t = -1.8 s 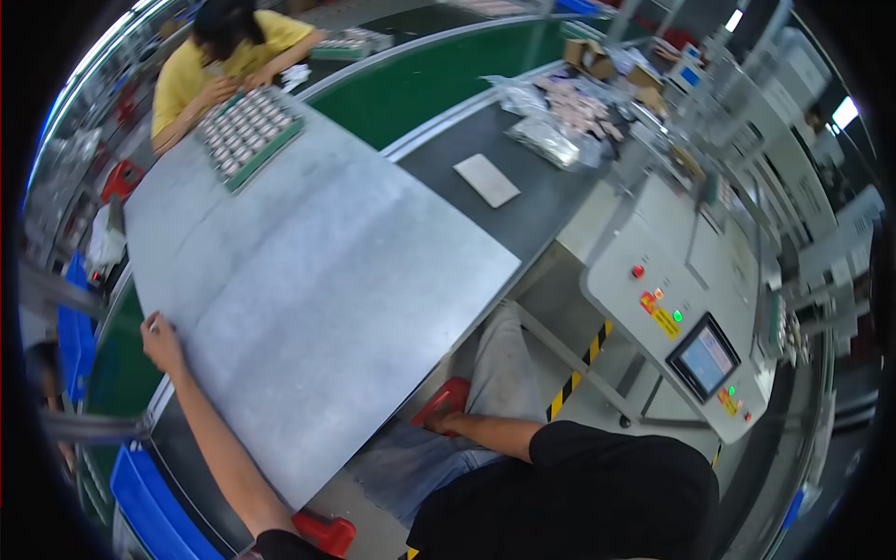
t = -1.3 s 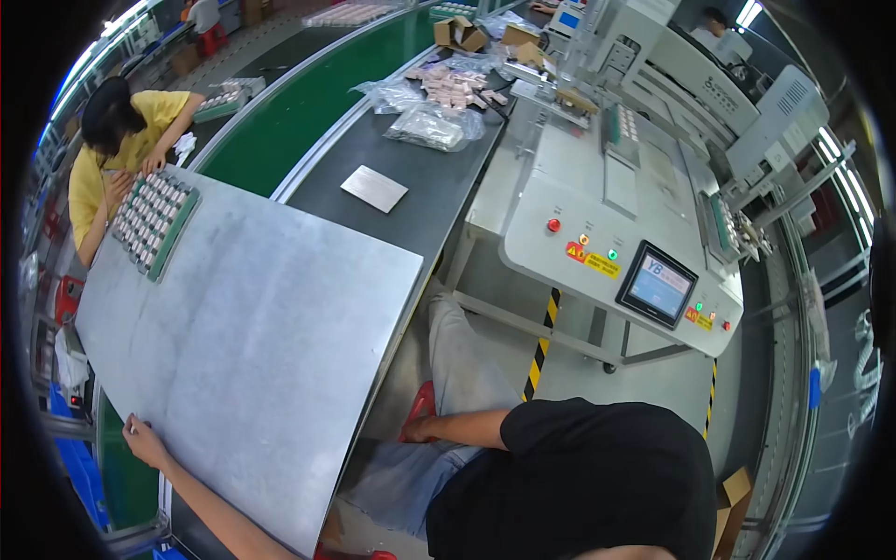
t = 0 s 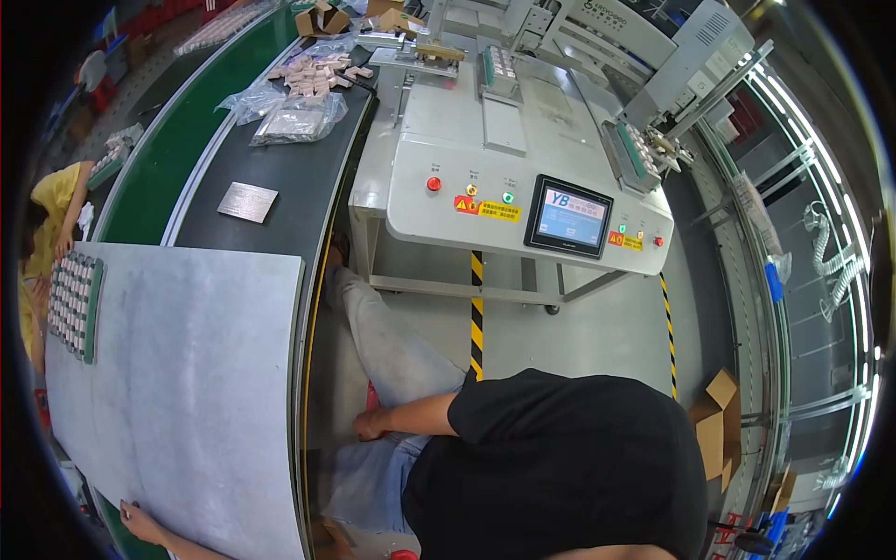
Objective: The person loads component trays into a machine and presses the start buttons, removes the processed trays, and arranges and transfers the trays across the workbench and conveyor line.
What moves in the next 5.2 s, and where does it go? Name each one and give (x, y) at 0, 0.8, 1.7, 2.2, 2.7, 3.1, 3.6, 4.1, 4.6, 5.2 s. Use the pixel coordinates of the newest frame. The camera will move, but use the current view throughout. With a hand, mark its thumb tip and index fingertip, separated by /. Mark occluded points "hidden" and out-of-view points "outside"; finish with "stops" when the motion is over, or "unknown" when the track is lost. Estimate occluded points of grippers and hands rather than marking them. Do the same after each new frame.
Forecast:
green tray of white components: (634, 154) (634, 154) (637, 149) (628, 147) (627, 148) (575, 140) (138, 463) hidden hidden hidden
left hand: (119, 499)/(120, 501) (118, 497)/(118, 500) (120, 497)/(124, 508) (119, 496)/(124, 508) (123, 500)/(128, 512) (77, 458)/(76, 448) (165, 466)/(161, 439) (128, 538)/(133, 546) (141, 543)/outside (126, 475)/(113, 478)
right hand: (359, 439)/(364, 434) (362, 441)/(367, 437) (629, 167)/(661, 176) (620, 166)/(648, 172) (613, 164)/(638, 166) (578, 164)/(585, 165) (206, 462)/(163, 398) (199, 451)/(172, 428) (198, 437)/(175, 411) (205, 439)/(200, 434)

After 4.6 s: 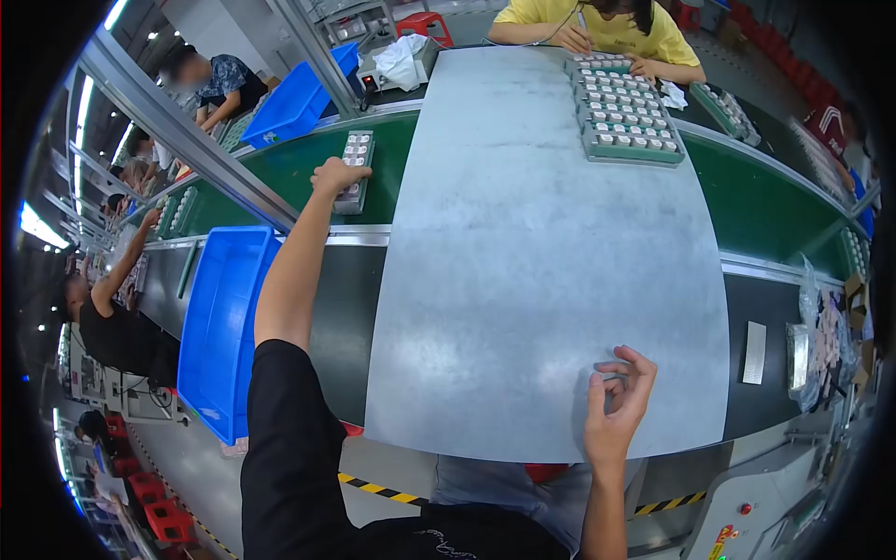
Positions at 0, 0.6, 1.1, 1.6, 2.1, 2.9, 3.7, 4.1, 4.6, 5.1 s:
green tray of white components: (354, 171) (357, 207) stops
left hand: (366, 173)/(341, 175) (464, 185)/(452, 161) stops
right hand: (596, 378)/(622, 350) (599, 392)/(603, 386) (601, 399)/(607, 397) stops

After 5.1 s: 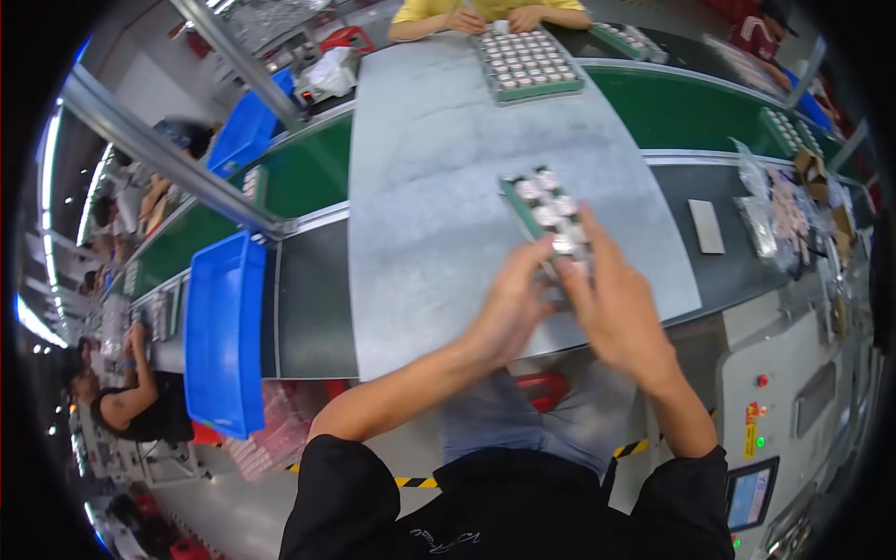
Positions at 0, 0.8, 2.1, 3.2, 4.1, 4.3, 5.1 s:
green tray of white components: (550, 227) (316, 161) (299, 173) (299, 173) (299, 173) (299, 173) hidden
green tray of white components: hidden hidden (400, 76) (541, 282) (836, 389) (832, 403) (827, 389)
left hand: (551, 245)/(566, 237) (329, 161)/(316, 169) (415, 129)/(375, 117) (521, 292)/(549, 238) (504, 187)/(511, 181) stops
right hand: (568, 271)/(591, 216) (532, 259)/(526, 249) (520, 272)/(515, 271) (554, 313)/(567, 262) (811, 402)/(820, 418) (817, 406)/(821, 428) (803, 418)/(832, 416)

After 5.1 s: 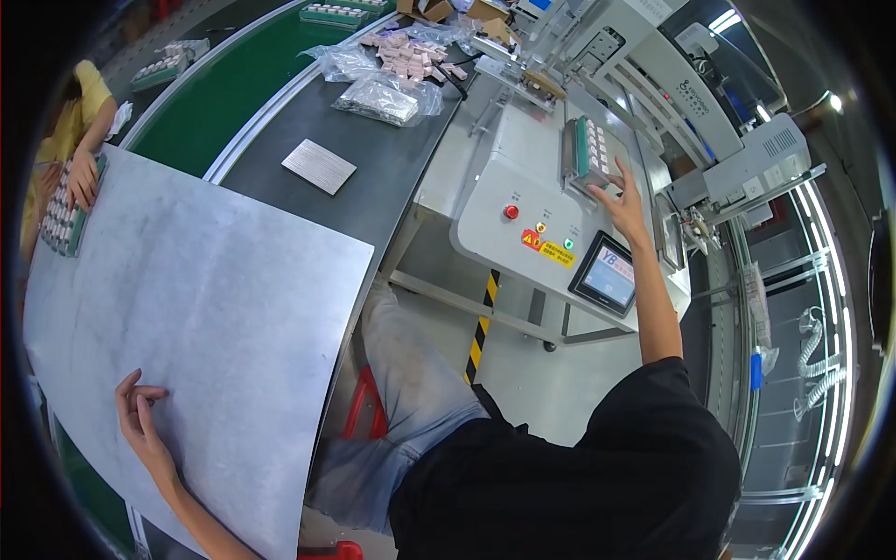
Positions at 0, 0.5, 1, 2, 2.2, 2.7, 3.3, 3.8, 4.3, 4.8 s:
flat rectangular metal plate: (318, 165) (318, 165) (318, 165) (318, 165) (318, 165) (318, 165) (306, 164) (314, 157) (319, 147) (319, 147)
right hand: (589, 190)/(619, 157) (576, 165)/(613, 146) (554, 276)/(574, 248) (503, 252)/(517, 230) (407, 244)/(414, 213) (260, 255)/(267, 211) (272, 167)/(288, 128) (288, 156)/(296, 147) (293, 147)/(301, 141) (293, 148)/(300, 141)

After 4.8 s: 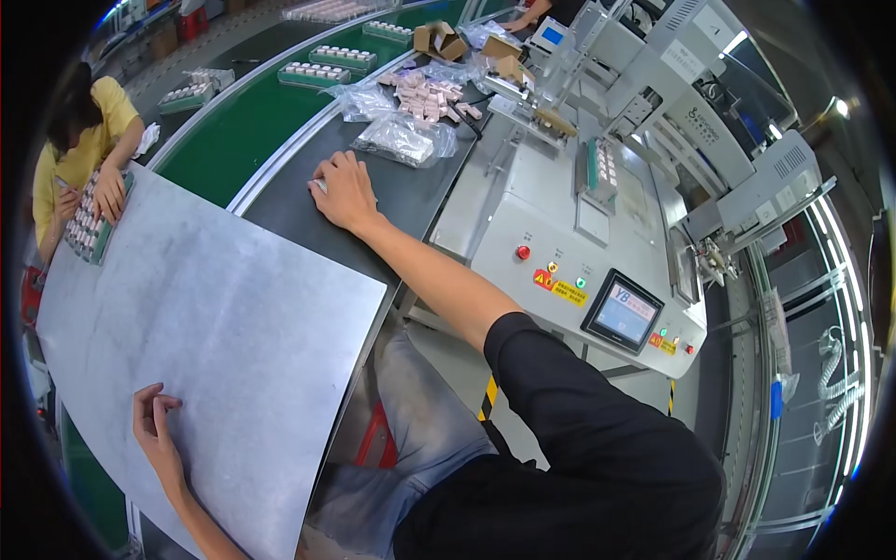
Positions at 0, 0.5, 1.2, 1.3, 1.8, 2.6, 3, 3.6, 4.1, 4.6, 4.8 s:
flat rectangular metal plate: (337, 186) (339, 187) (350, 182) (352, 179) (352, 184) (341, 193) (334, 198) (320, 199) stops
right hand: (313, 186)/(319, 180) (313, 186)/(320, 178) (310, 189)/(328, 165) (311, 193)/(326, 165) (316, 189)/(339, 163) (310, 193)/(341, 158) (310, 199)/(337, 158) (297, 203)/(348, 166) (301, 214)/(332, 179) (331, 178)/(347, 167) (308, 195)/(350, 181)

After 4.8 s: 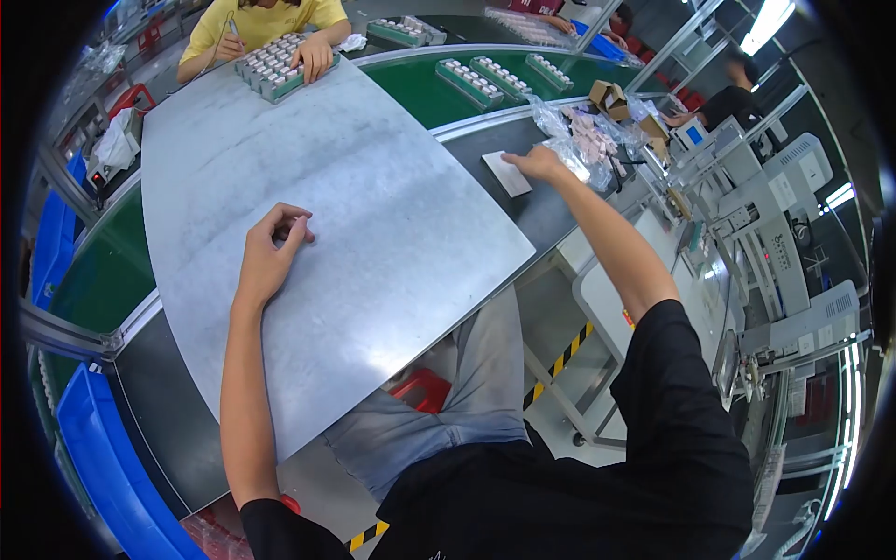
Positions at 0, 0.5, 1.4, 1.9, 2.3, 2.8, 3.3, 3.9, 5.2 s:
flat rectangular metal plate: (507, 174) (515, 164) (504, 161) (490, 164) (503, 158) (507, 159) (500, 152) (465, 151) (465, 151)
green tray of white components: (469, 83) (469, 83) (469, 83) (469, 83) (469, 83) (469, 83) (469, 83) (433, 97) (345, 105)
right hand: (500, 160)/(528, 169) (526, 151)/(507, 149) (523, 150)/(513, 122) (488, 166)/(495, 141) (502, 164)/(510, 151) (512, 192)/(523, 167) (511, 187)/(524, 169) (413, 102)/(439, 79) (336, 108)/(331, 80)

